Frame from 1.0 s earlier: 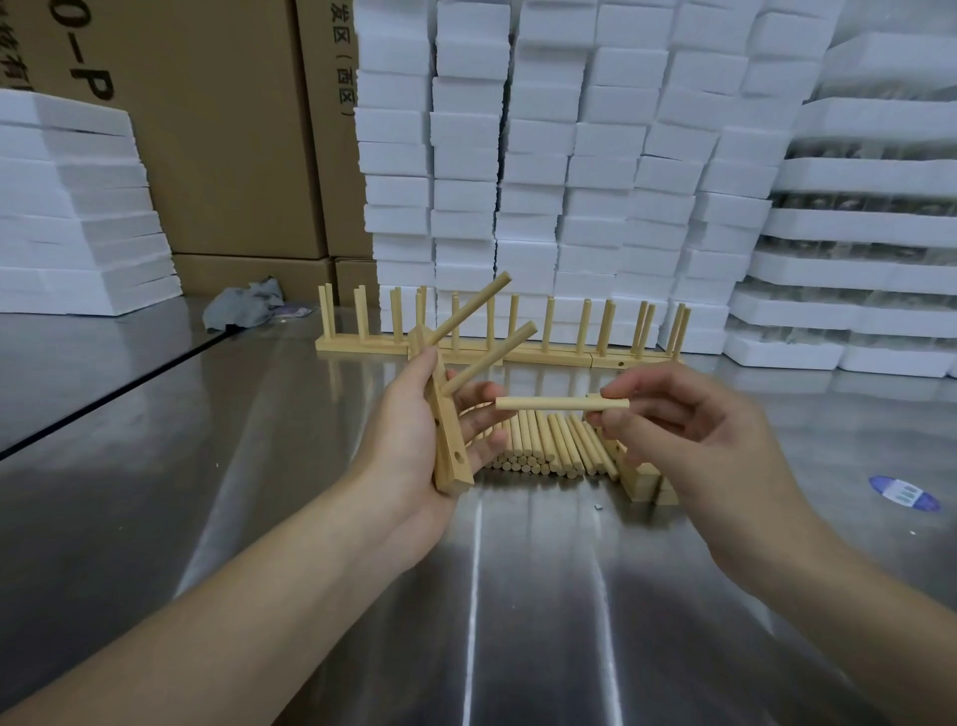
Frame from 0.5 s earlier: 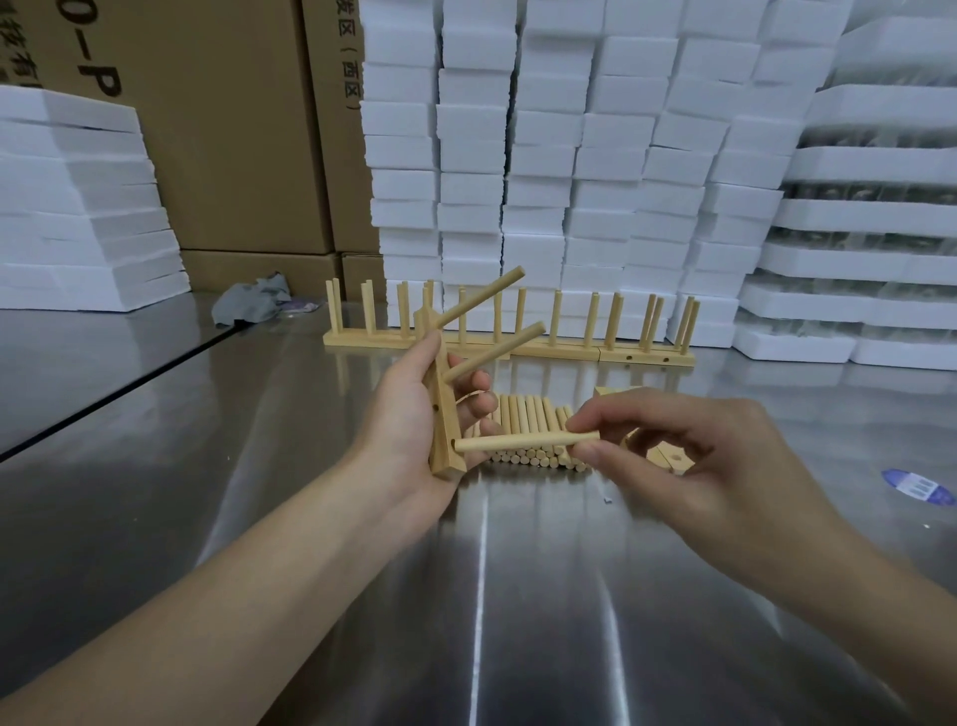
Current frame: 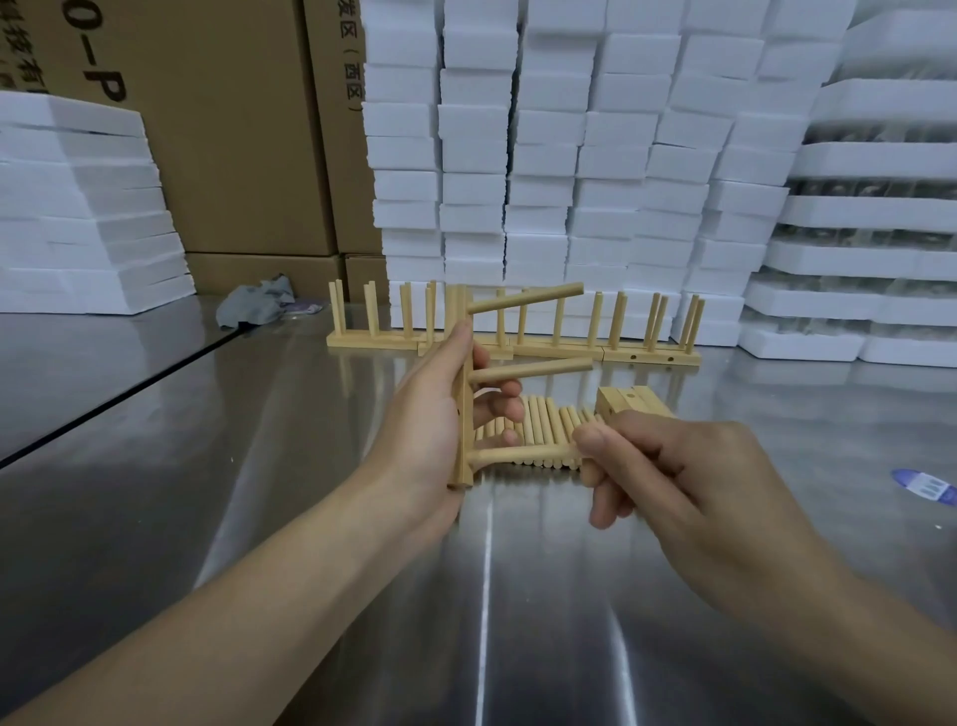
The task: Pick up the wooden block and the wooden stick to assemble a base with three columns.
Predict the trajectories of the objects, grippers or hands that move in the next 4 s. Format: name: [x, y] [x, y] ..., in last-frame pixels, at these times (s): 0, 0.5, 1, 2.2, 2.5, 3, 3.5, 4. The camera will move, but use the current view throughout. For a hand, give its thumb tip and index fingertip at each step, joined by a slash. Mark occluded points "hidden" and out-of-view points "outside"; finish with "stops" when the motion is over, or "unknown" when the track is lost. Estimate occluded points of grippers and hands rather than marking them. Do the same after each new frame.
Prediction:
wooden base block with two pegs: [462, 389] [478, 370] [497, 359] [529, 377] [534, 365] [606, 277] [589, 365] [561, 361]
round wooden stick: [532, 452] [552, 475] [564, 479] [646, 384] [631, 317] [695, 223] [635, 334] [606, 331]
left hand: [467, 318]/[490, 358] [497, 318]/[512, 370] [522, 317]/[524, 362] [513, 326]/[538, 353] [509, 336]/[522, 350] [376, 320]/[390, 309] [340, 383]/[360, 380] [346, 387]/[367, 385]
right hand: [588, 432]/[585, 491] [562, 444]/[611, 531] [567, 437]/[608, 515] [611, 380]/[628, 445] [608, 399]/[618, 384] [670, 282]/[675, 273] [633, 368]/[638, 360] [604, 365]/[606, 358]

